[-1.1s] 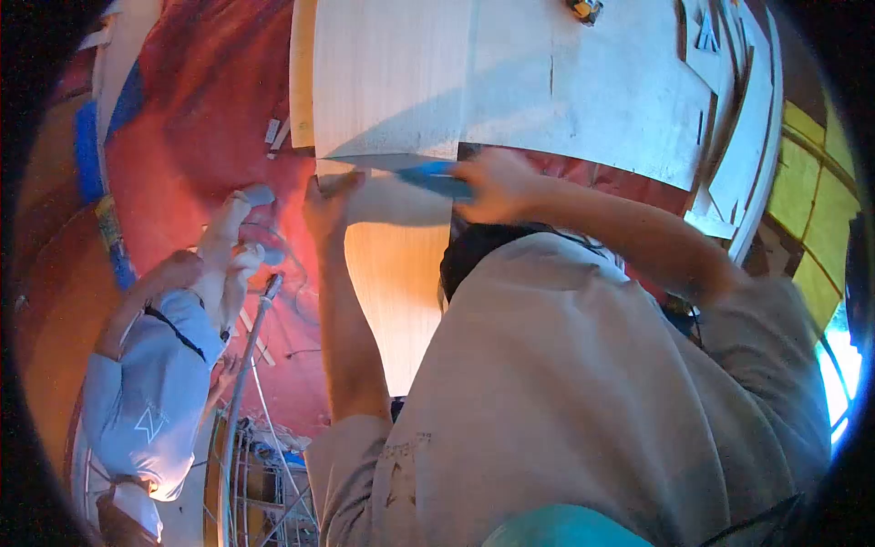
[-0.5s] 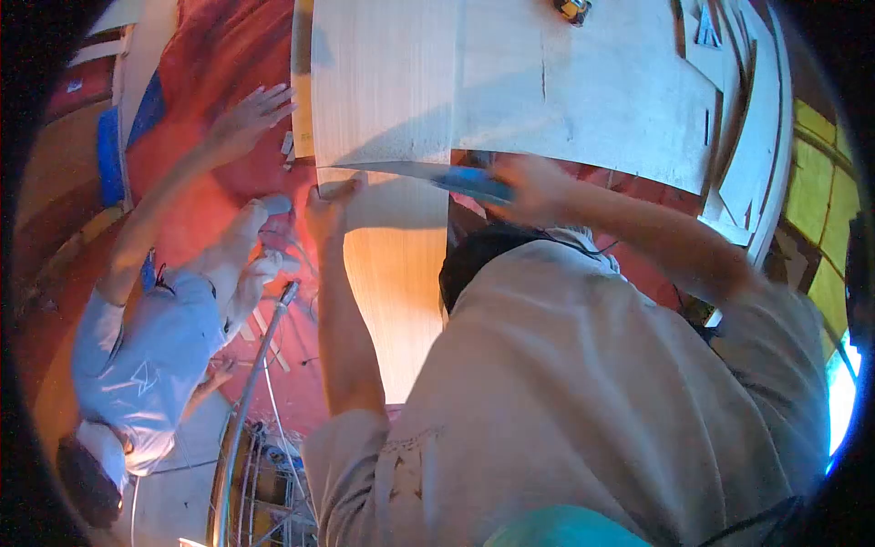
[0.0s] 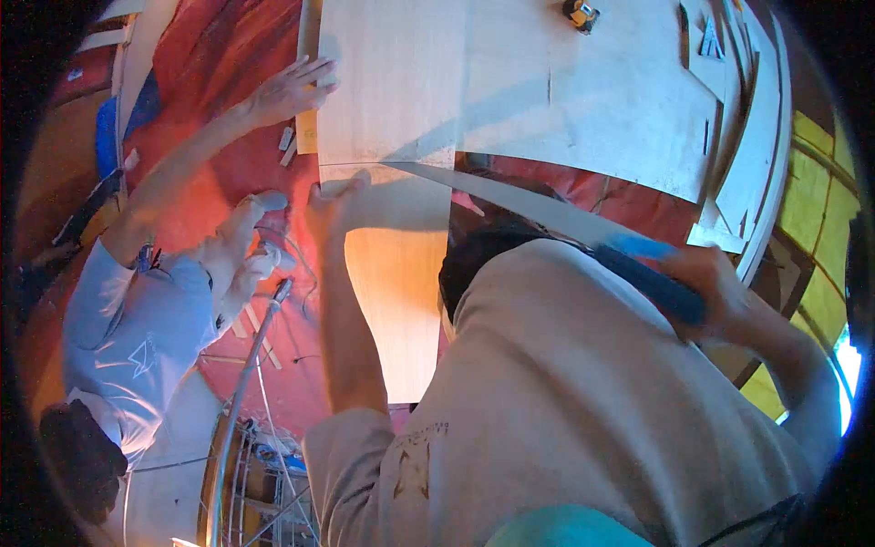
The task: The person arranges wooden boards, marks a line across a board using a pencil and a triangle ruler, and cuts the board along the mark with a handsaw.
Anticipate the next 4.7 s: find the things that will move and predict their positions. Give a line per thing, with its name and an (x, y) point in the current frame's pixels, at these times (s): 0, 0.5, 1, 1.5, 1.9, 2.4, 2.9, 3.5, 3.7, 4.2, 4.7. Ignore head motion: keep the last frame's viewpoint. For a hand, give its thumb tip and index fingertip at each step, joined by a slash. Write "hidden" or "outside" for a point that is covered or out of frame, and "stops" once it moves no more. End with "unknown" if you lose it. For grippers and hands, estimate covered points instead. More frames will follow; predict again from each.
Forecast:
handsaw with blue handle: (581, 230) (566, 230) (491, 199) (406, 176) (549, 215) (484, 196) (525, 204) (434, 180) (439, 182) (433, 179) (457, 190)
light wooden board piece: (394, 271) (391, 275) (390, 272) (389, 274) (389, 274) (387, 266) (382, 265) (383, 268) (389, 269) (393, 267) (382, 295)
left hand: (358, 183)/(329, 186) (357, 185)/(331, 189) (360, 186)/(333, 189) (355, 192)/(326, 194) (356, 187)/(329, 190) (352, 188)/(318, 192) (352, 186)/(329, 185) (355, 188)/(330, 187) (353, 191)/(325, 191) (358, 198)/(330, 194) (364, 311)/(338, 314)
right hand: (643, 295)/(635, 274) (632, 303)/(620, 274) (561, 254)/(551, 230) (457, 214)/(454, 198) (598, 265)/(587, 242) (556, 256)/(543, 235) (602, 275)/(597, 256) (489, 216)/(487, 202) (485, 217)/(484, 202) (483, 210)/(487, 200) (512, 208)/(520, 202)

